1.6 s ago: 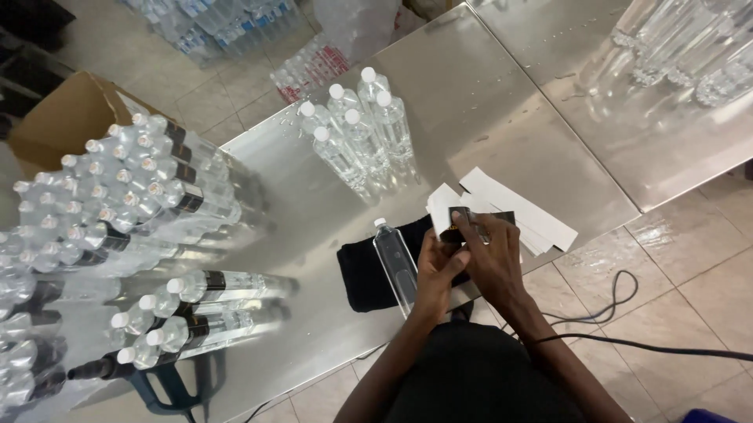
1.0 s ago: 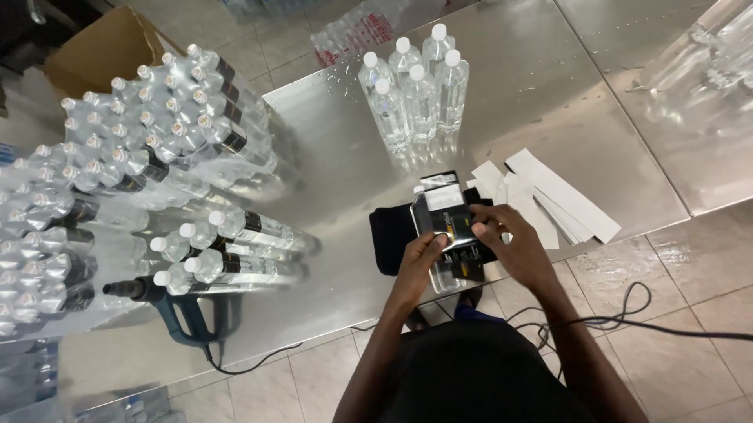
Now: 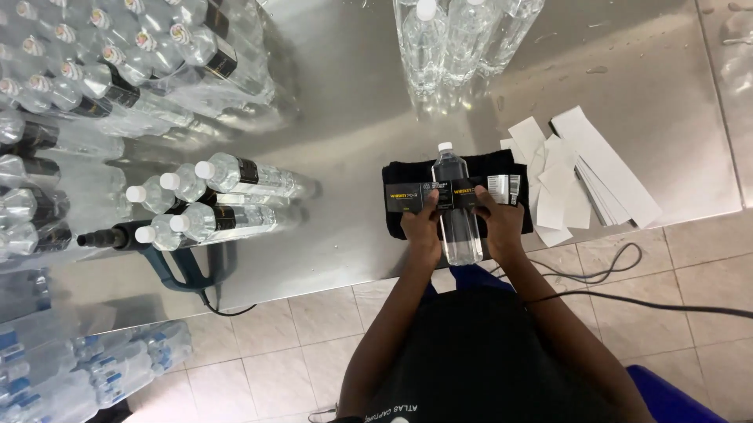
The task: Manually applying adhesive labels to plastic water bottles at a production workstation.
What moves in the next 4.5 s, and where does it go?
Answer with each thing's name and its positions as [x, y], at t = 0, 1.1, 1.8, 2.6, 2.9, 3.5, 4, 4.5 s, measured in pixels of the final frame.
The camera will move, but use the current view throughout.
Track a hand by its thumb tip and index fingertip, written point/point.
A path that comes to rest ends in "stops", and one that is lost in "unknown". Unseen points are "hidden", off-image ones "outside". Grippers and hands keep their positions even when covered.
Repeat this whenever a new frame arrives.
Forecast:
clear water bottle with white cap: [455, 206] [455, 206] [454, 206] [438, 210] [428, 229] [444, 236] [485, 221] [422, 327]
black adhesive label with yellow lettering: [454, 194] [455, 173] [452, 180] [441, 212] [434, 244] [444, 244] [463, 206] [424, 346]
left hand: [439, 191]/[421, 189] [437, 173]/[424, 180] [441, 177]/[426, 183] [399, 178]/[400, 163] [394, 196]/[396, 184] [405, 204]/[393, 192] [466, 283]/[425, 232] [460, 378]/[429, 334]
right hand: [476, 185]/[482, 188] [473, 168]/[480, 168] [461, 170]/[468, 177] [429, 252]/[479, 207] [401, 261]/[478, 195] [433, 286]/[474, 203] [443, 241]/[468, 198] [414, 298]/[404, 247]

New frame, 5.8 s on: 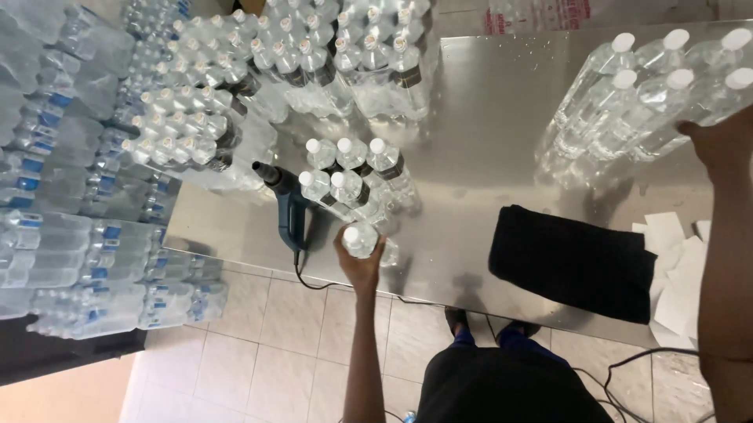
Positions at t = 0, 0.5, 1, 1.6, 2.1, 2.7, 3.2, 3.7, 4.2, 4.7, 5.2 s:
clear water bottle with white cap: [366, 244] [391, 215] [394, 197] stops
black adhesive label with yellow lettering: hidden [397, 216] [395, 196] stops
clear water bottle with white cap: [688, 120] [689, 149] [631, 230] [551, 261] [562, 264] [562, 260] [568, 264] [578, 270] [565, 263] [565, 263] [589, 269]
black adhesive label with yellow lettering: hidden hidden hidden hidden hidden hidden hidden hidden hidden [741, 288] outside
black cloth: [571, 263] [571, 263] [571, 263] [573, 259] [583, 252] [577, 241] [585, 254] [591, 263] [584, 258] [573, 254] [573, 254]
left hand: [384, 237]/[347, 226] [413, 217]/[363, 222] [453, 223]/[430, 220] [518, 232]/[507, 235] [520, 227]/[531, 227] [549, 261]/[543, 248] [555, 250]/[549, 231] [569, 260]/[567, 241] [521, 245]/[520, 243] [490, 248]/[488, 244] [642, 266]/[648, 244]
right hand: [679, 122]/outside [666, 149]/[744, 126] [653, 216]/[706, 188] [603, 246]/[621, 244] [567, 269]/[559, 263] [555, 221]/[570, 206] [561, 254]/[575, 228] [581, 266]/[612, 252] [652, 263]/[648, 257] [724, 288]/[739, 272] outside

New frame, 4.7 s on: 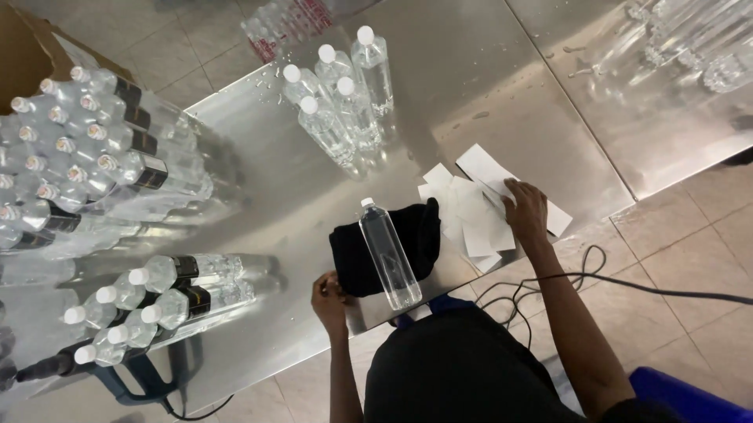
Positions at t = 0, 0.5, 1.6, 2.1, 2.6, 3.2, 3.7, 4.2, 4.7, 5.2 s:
black adhesive label with yellow lettering: [513, 190] [498, 186] [383, 305] [401, 308] [425, 284] [465, 250] [522, 212] [497, 219] [459, 246] [418, 261]
left hand: [332, 276]/[332, 272] [406, 251]/[402, 229] [372, 303]/[373, 278] [388, 299]/[395, 280] [400, 259]/[413, 243] [431, 212]/[439, 208] [463, 205]/[449, 190] [486, 248]/[475, 221] [413, 247]/[425, 243] [400, 270]/[409, 263]
right hand: [505, 197]/[506, 179] [507, 187]/[498, 174] [388, 297]/[385, 277] [397, 302]/[400, 284] [431, 279]/[414, 255] [479, 254]/[464, 236] [535, 211]/[537, 207] [495, 224]/[487, 230] [478, 256]/[476, 248] [452, 270]/[433, 253]

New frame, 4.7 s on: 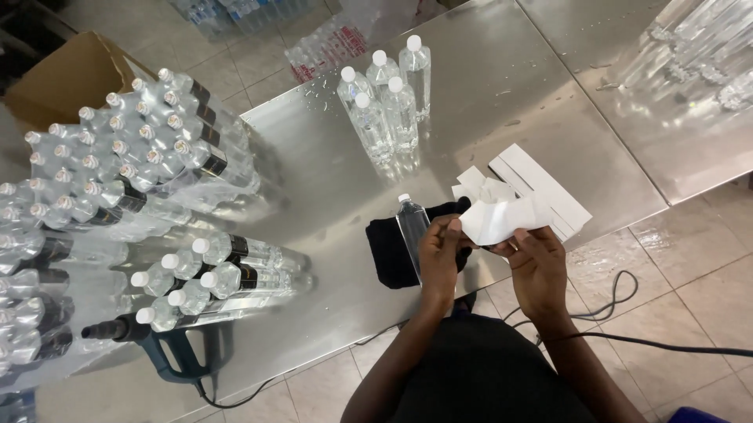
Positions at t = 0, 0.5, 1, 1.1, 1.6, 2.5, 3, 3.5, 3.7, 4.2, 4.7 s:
black adhesive label with yellow lettering: [500, 220] [460, 236] [481, 233] [479, 229] [510, 207] [482, 192] [541, 198] [459, 234] [463, 268] [418, 239] [415, 225]
long white backing paper strip: hidden hidden [502, 230] [503, 231] [526, 213] [556, 204] [485, 193] stops
left hand: [456, 222]/[466, 219] [443, 242]/[451, 238] [462, 251]/[473, 238] [455, 237]/[476, 231] [470, 206]/[481, 217] [490, 202]/[490, 195] [531, 217]/[508, 191] [466, 247]/[463, 244] [435, 258]/[450, 249] [410, 246]/[409, 249] [399, 229]/[398, 238]
right hand: [519, 229]/[517, 221] [494, 244]/[474, 231] [494, 237]/[484, 231] [506, 232]/[493, 224] [568, 204]/[535, 194] [564, 195]/[560, 185] [534, 216]/[530, 211] [469, 245]/[471, 226] [468, 254]/[473, 254] [432, 228]/[428, 236] [425, 215]/[433, 211]

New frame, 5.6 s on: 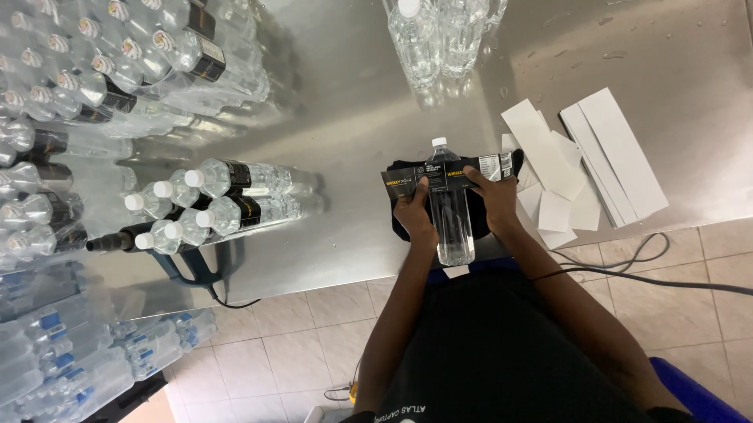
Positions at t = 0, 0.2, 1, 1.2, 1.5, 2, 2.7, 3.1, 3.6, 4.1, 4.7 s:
clear water bottle with white cap: [449, 202] [449, 202] [449, 204] [442, 204] [435, 216] [408, 264] [439, 295] [400, 394] outside [324, 381] [191, 299]
black adhesive label with yellow lettering: [447, 175] [447, 177] [444, 180] [432, 193] [417, 219] [405, 301] [423, 302] [399, 392] outside [318, 366] [197, 298]
left hand: [428, 179]/[420, 178] [427, 179]/[419, 177] [429, 177]/[422, 176] [416, 175]/[408, 168] [388, 184]/[387, 175] [388, 212]/[389, 201] [376, 292]/[310, 252] [452, 421]/[388, 380] [412, 414]/[399, 392] [374, 356]/[347, 313] [231, 259]/[196, 270]
right hand: [461, 168]/[475, 160] [462, 168]/[474, 161] [457, 166]/[465, 173] [451, 164]/[464, 161] [468, 192]/[508, 158] [365, 313]/[436, 253] [404, 291]/[420, 252] [442, 299]/[430, 254] [388, 369]/[363, 327] [368, 347]/[343, 265] [403, 266]/[402, 223]

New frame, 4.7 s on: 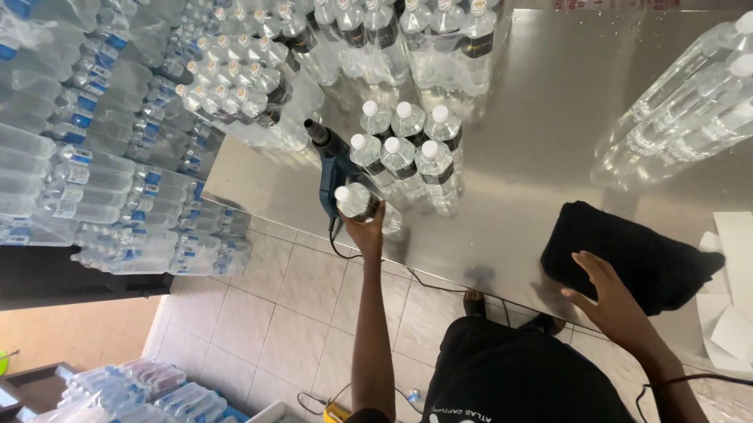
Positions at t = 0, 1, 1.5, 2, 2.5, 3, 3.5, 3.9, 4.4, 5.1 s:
clear water bottle with white cap: [364, 208] [375, 188] stops
black adhesive label with yellow lettering: [368, 210] [371, 187] stops
clear water bottle with white cap: [700, 135] [730, 117] [657, 239] [608, 264] [616, 272] [616, 272] [621, 272] [612, 274] stops
black cloth: [626, 258] [626, 258] [606, 258] [622, 257] [630, 258] [605, 259] [639, 263] [635, 262] [646, 265] [643, 254]
left hand: [385, 202]/[345, 195] [517, 268]/[491, 245] [573, 238]/[549, 225] [581, 229]/[564, 227] [605, 234]/[592, 220] [545, 228]/[552, 227] [598, 236]/[594, 226] [593, 260]/[598, 242] [621, 239]/[636, 218] [627, 235]/[613, 211]
right hand: [563, 289]/[573, 252] [697, 138]/outside [648, 240]/[691, 225] [633, 252]/[656, 257] [663, 272]/[665, 264] [664, 286]/[669, 269] [635, 281]/[623, 274] [610, 263]/[635, 226] [619, 270]/[622, 243] [631, 220]/[633, 228]

